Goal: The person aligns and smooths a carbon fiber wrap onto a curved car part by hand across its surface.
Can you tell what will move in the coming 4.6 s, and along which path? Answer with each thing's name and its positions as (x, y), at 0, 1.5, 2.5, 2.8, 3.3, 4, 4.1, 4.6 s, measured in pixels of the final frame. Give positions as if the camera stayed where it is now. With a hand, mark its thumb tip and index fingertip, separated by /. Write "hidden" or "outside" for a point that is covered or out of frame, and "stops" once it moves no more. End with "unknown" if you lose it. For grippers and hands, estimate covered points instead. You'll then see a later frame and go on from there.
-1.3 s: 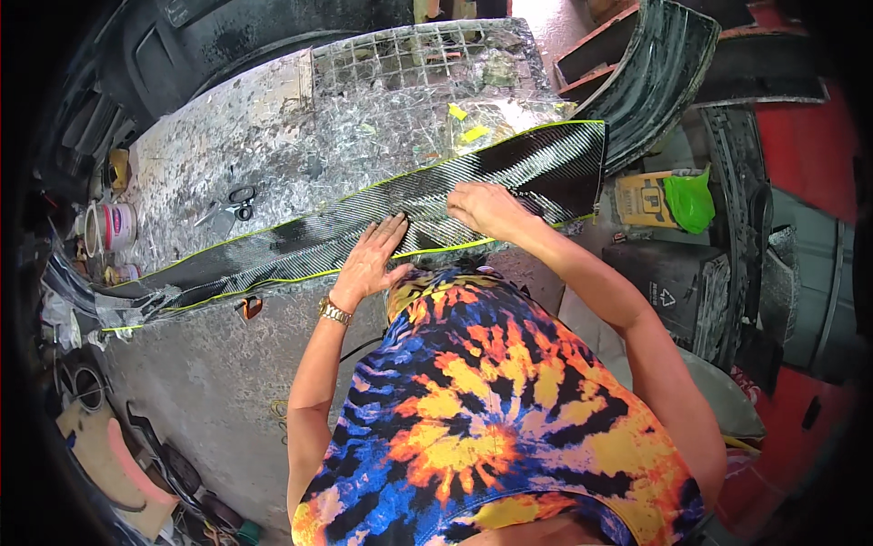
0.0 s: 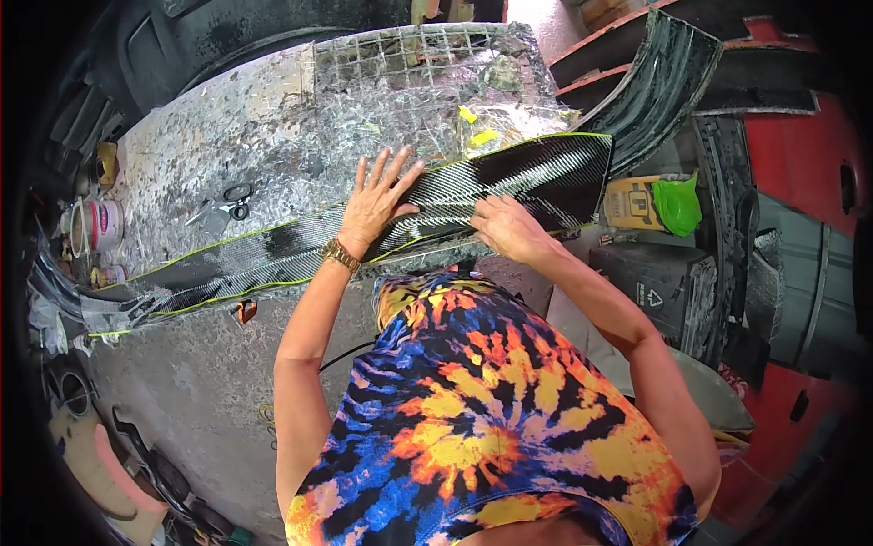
carbon fiber sheet with yellow edges: (402, 216) (355, 237) (336, 244) (379, 238) (391, 234) (392, 238) stops
left hand: (418, 211)/(424, 163) (343, 275)/(347, 257) (307, 282)/(305, 275) (351, 279)/(351, 266) (404, 275)/(409, 247) (402, 277)/(405, 246) (396, 280)/(397, 249) (388, 288)/(388, 252)
right hand: (477, 236)/(479, 229) (399, 262)/(383, 249) (427, 245)/(414, 235) (458, 243)/(444, 231) (436, 270)/(425, 243) (448, 270)/(439, 243) stops

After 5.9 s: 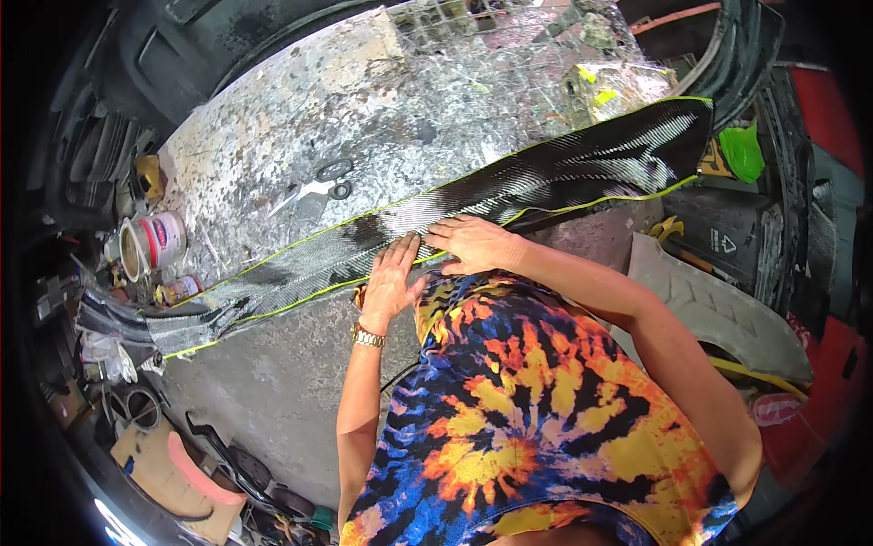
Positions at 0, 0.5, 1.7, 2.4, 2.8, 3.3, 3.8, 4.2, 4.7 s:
carbon fiber sheet with yellow edges: (416, 218) (443, 214) (452, 208) (481, 196) (476, 197) (472, 200) (418, 230) (421, 228) (433, 218)
left hand: (425, 278)/(415, 237) (420, 280)/(410, 237) (459, 185)/(440, 178) (501, 238)/(502, 202) (501, 245)/(501, 204) (503, 245)/(503, 207) (459, 269)/(455, 226) (417, 285)/(410, 242) (462, 265)/(459, 220)
right hand: (447, 272)/(428, 237) (471, 252)/(470, 219) (488, 242)/(488, 208) (535, 242)/(533, 209) (508, 234)/(508, 200) (512, 235)/(513, 203) (524, 232)/(522, 202) stops

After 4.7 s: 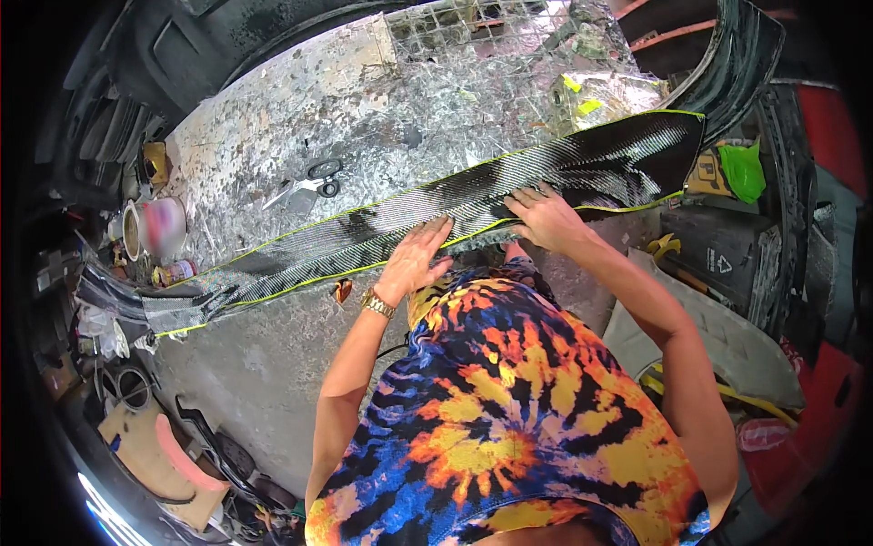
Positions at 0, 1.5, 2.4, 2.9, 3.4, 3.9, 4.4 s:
carbon fiber sheet with yellow edges: (423, 216) (455, 192) (458, 186) (445, 193) (470, 198) (468, 200) (453, 206)
left hand: (448, 263)/(448, 219) (463, 238)/(451, 203) (459, 224)/(452, 202) (458, 230)/(450, 204) (486, 235)/(484, 202) (501, 247)/(494, 205) (497, 242)/(484, 207)
right hand: (515, 230)/(509, 200) (472, 151)/(433, 104) (539, 183)/(538, 180) (540, 204)/(542, 199) (566, 227)/(570, 206) (543, 156)/(538, 142) (536, 163)/(539, 151)

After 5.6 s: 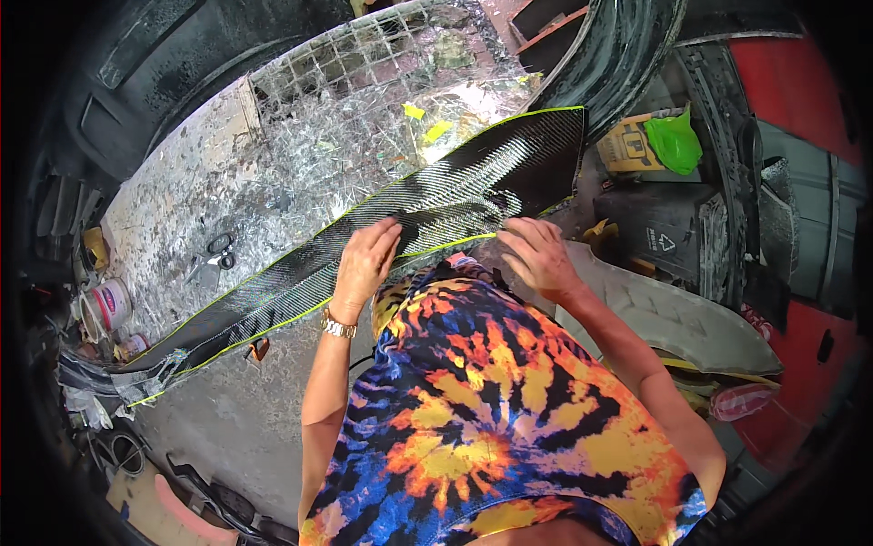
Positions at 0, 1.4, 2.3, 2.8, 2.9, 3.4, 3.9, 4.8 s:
carbon fiber sheet with yellow edges: (379, 235) (398, 219) (393, 211) (386, 225) (391, 226) (386, 226) stops
left hand: (398, 241)/(400, 222) (445, 255)/(438, 207) (440, 262)/(433, 207) (436, 262)/(432, 207) (437, 263)/(432, 209) (436, 263)/(435, 210) (437, 266)/(434, 210) (435, 170)/(423, 163)
right hand: (507, 255)/(502, 233) (555, 172)/(569, 170) (489, 192)/(492, 186) (505, 218)/(502, 182) (484, 255)/(464, 215) (453, 179)/(439, 148) (452, 201)/(452, 174) (461, 229)/(453, 201)

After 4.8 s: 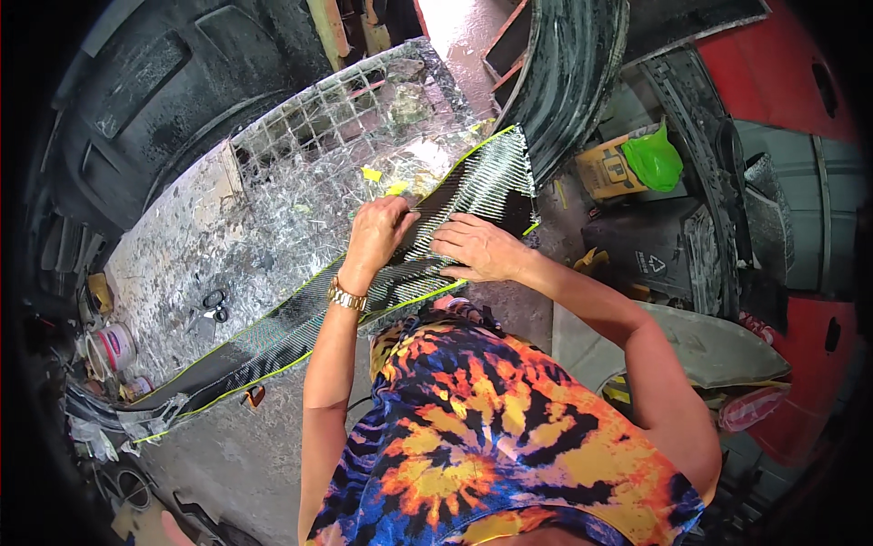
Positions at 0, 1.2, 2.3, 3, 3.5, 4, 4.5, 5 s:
carbon fiber sheet with yellow edges: (371, 273) (367, 281) (362, 287) (358, 293) (358, 293) (358, 288) (370, 280) (378, 273)
left hand: (416, 218)/(405, 212) (405, 244)/(402, 224) (422, 299)/(409, 261) (379, 264)/(374, 252) (400, 314)/(386, 276) (405, 307)/(395, 266) (427, 302)/(423, 256) (425, 302)/(427, 256)
right hand: (445, 273)/(435, 247) (443, 268)/(439, 243) (431, 291)/(417, 261) (428, 284)/(419, 259) (434, 279)/(423, 256) (439, 274)/(427, 252) (440, 269)/(429, 245) (477, 281)/(465, 248)

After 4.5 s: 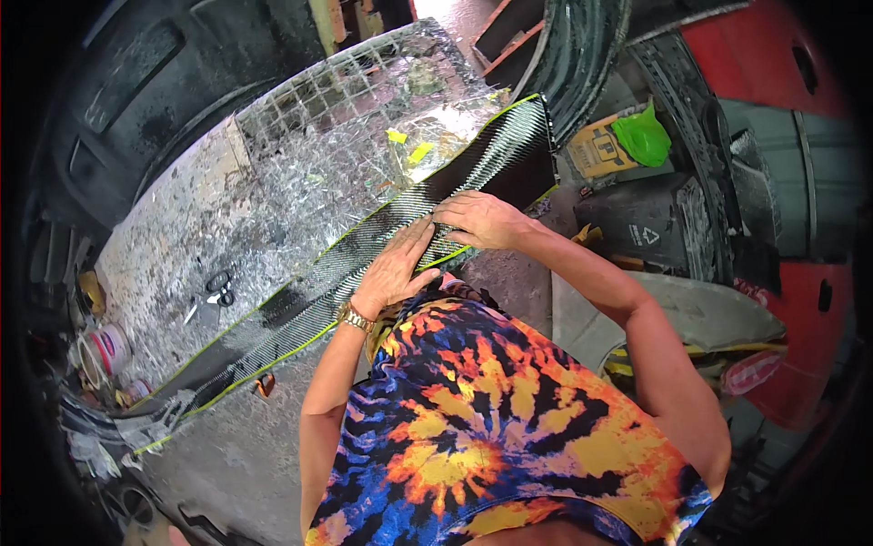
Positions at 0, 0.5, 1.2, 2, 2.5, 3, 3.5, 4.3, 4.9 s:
carbon fiber sheet with yellow edges: (379, 253) (388, 244) (399, 237) (395, 242) (391, 243) (359, 269) (368, 264) stops
left hand: (439, 271)/(431, 225) (436, 272)/(436, 225) (435, 265)/(442, 221) (430, 267)/(437, 226) (425, 257)/(424, 237) (433, 259)/(427, 243) (418, 272)/(416, 243) (406, 252)/(400, 252) (409, 257)/(406, 255)
right hand: (449, 238)/(437, 215) (487, 247)/(475, 214) (497, 225)/(477, 214) (482, 242)/(460, 236) (460, 217)/(464, 206) (448, 222)/(448, 210) (448, 223)/(446, 212) (449, 222)/(448, 211) (430, 240)/(412, 232)

